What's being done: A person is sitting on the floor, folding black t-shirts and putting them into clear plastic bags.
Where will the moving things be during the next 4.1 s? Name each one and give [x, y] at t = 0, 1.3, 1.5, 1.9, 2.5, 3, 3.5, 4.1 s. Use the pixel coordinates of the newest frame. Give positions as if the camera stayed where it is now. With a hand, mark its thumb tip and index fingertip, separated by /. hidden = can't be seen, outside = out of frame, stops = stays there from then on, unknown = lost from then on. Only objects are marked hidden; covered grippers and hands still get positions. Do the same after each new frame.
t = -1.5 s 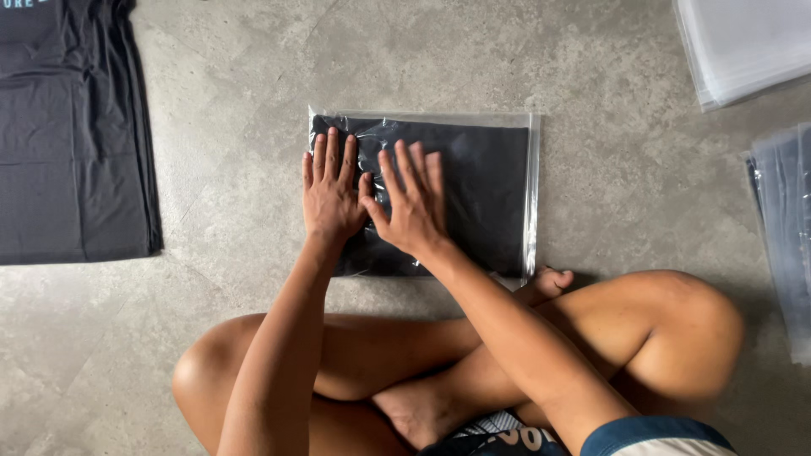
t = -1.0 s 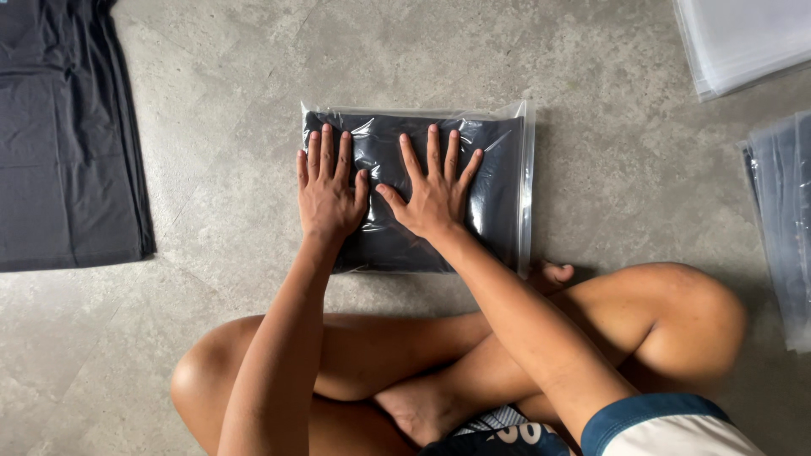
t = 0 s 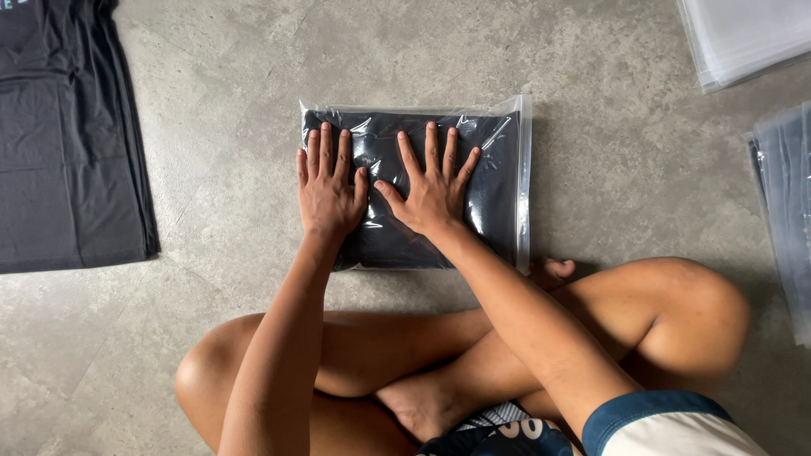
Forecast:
folded black t-shirt in clear plastic bag: [416, 187] [416, 187] [417, 197] [415, 200] [547, 339] outside outside outside
left hand: [366, 178]/[347, 137] [283, 164]/[252, 131] [335, 212]/[312, 226] [320, 226]/[301, 230] [456, 274]/[452, 249] outside outside/[779, 89] outside/[808, 104]

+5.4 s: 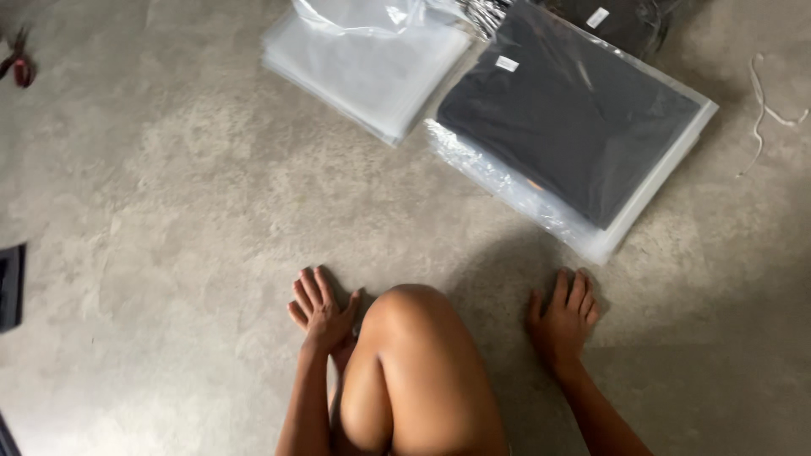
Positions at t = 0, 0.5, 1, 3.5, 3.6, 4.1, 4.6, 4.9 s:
black t-shirt with orange and blue print: [9, 289] [9, 289] outside outside outside [120, 310] [151, 314] [149, 331]
left hand: [360, 300]/[318, 276] [305, 342]/[314, 324] outside outside outside [196, 401]/[169, 402] [179, 412]/[154, 413] [184, 427]/[159, 419]
right hand: [538, 301]/[566, 278] [534, 317]/[542, 328] outside [236, 360]/[267, 302] [272, 267]/[296, 215] [288, 307]/[295, 262] [341, 300]/[359, 252] [344, 321]/[361, 265]

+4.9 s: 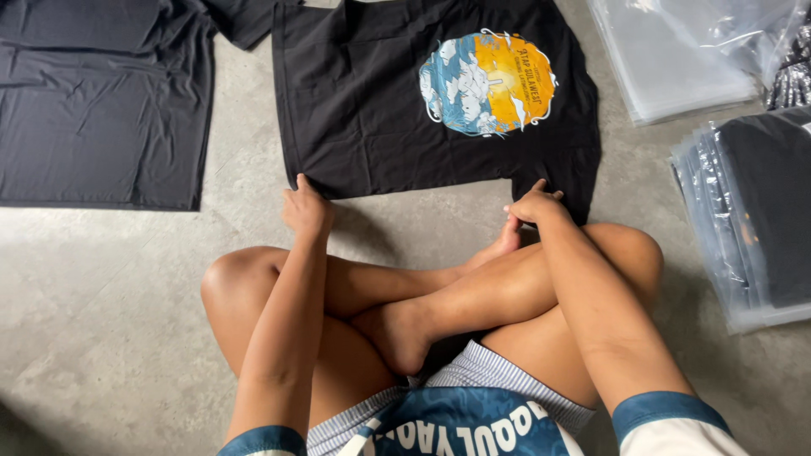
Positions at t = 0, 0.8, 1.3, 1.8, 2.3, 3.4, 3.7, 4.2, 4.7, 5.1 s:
black t-shirt with orange and blue print: [433, 99] [434, 120] [430, 123] [428, 129] [429, 124] [426, 116] [426, 117] [427, 114] [433, 119] [439, 123]
left hand: [320, 202]/[303, 181] [366, 212]/[344, 188] [347, 190]/[326, 164] [348, 191]/[328, 164] [346, 199]/[322, 171] [341, 172]/[309, 150] [342, 174]/[310, 150] [342, 175]/[309, 149] [341, 173]/[309, 146] [338, 184]/[307, 154]
right hand: [505, 221]/[548, 191] [471, 184]/[479, 158] [366, 196]/[364, 163] [565, 143]/[594, 135] [387, 198]/[377, 166] [423, 152]/[421, 125] [529, 109]/[550, 96] [363, 170]/[354, 140] [511, 78]/[533, 60] [293, 168]/[287, 142]

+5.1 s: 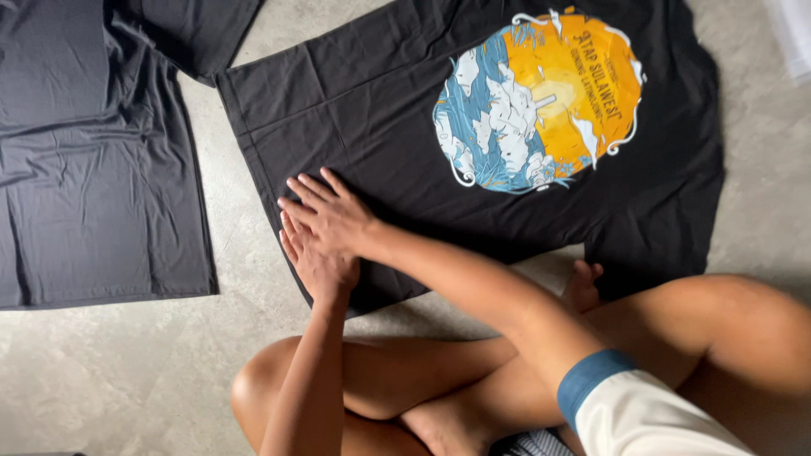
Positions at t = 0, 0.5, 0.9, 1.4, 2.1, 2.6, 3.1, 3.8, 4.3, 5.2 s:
black t-shirt with orange and blue print: [463, 133] [450, 138] [444, 152] [446, 156] [435, 179] [432, 162] [443, 157] [442, 156] [447, 150] [407, 170]
left hand: [348, 239]/[303, 212] [344, 231]/[300, 205] [354, 241]/[317, 212] [362, 317]/[338, 285] [307, 310]/[320, 297] [264, 255]/[278, 242] [287, 274]/[284, 265] [276, 267]/[273, 253] [285, 274]/[277, 262] [318, 271]/[279, 249]
right hand: [288, 242]/[275, 204] [587, 14]/outside [640, 132]/[721, 89] [634, 258]/[680, 230] [727, 222]/[719, 178] [721, 31]/[724, 17] [636, 124]/[676, 93] [724, 138]/[724, 128] [716, 146]/[723, 127] [522, 148]/[537, 93]

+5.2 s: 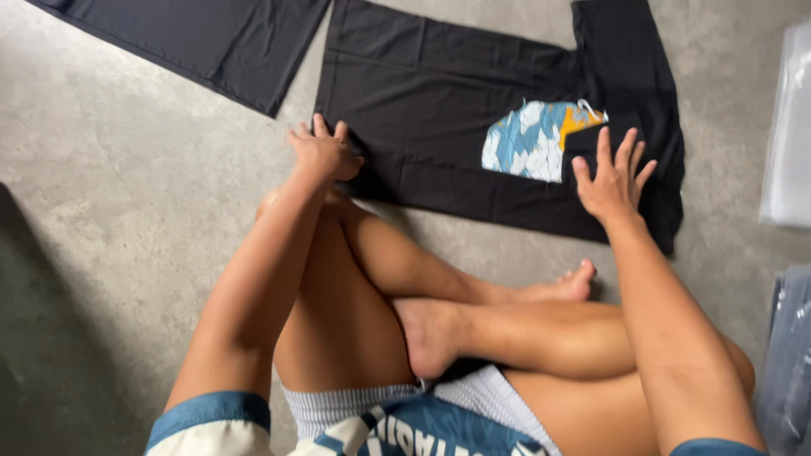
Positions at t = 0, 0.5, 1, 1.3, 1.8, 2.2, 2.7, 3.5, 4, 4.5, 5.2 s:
black t-shirt with orange and blue print: [497, 127] [478, 102] [463, 88] [468, 98] [476, 100] [479, 102] [472, 96] [482, 95] [479, 97] [476, 101] [470, 112]
left hand: [367, 166]/[344, 130] [379, 51]/[367, 13] [394, 83]/[383, 47] [391, 160]/[374, 118] [391, 139]/[371, 97] [394, 137]/[371, 99] [388, 127]/[365, 90] [388, 111]/[366, 80] [377, 117]/[353, 83] [373, 118]/[350, 76] [358, 15]/outside
right hand: [579, 165]/[607, 137] [560, 33]/[583, 3] [547, 58]/[564, 30] [561, 135]/[580, 103] [591, 111]/[581, 81] [593, 114]/[598, 103] [578, 186]/[579, 162] [546, 127]/[565, 98] [537, 134]/[557, 104] [543, 125]/[560, 101] [561, 9]/[578, 12]

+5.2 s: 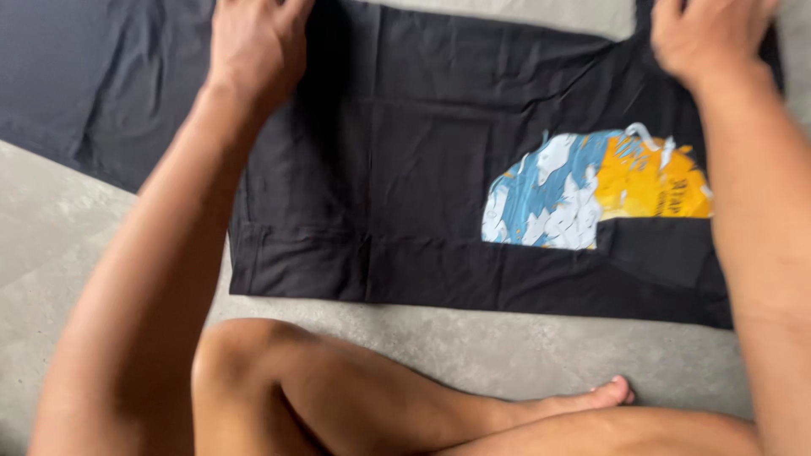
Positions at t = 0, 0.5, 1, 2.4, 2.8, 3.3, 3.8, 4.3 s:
black t-shirt with orange and blue print: [488, 165] [485, 169] [483, 174] [488, 206] [487, 207] [495, 203] [492, 198] [504, 198]

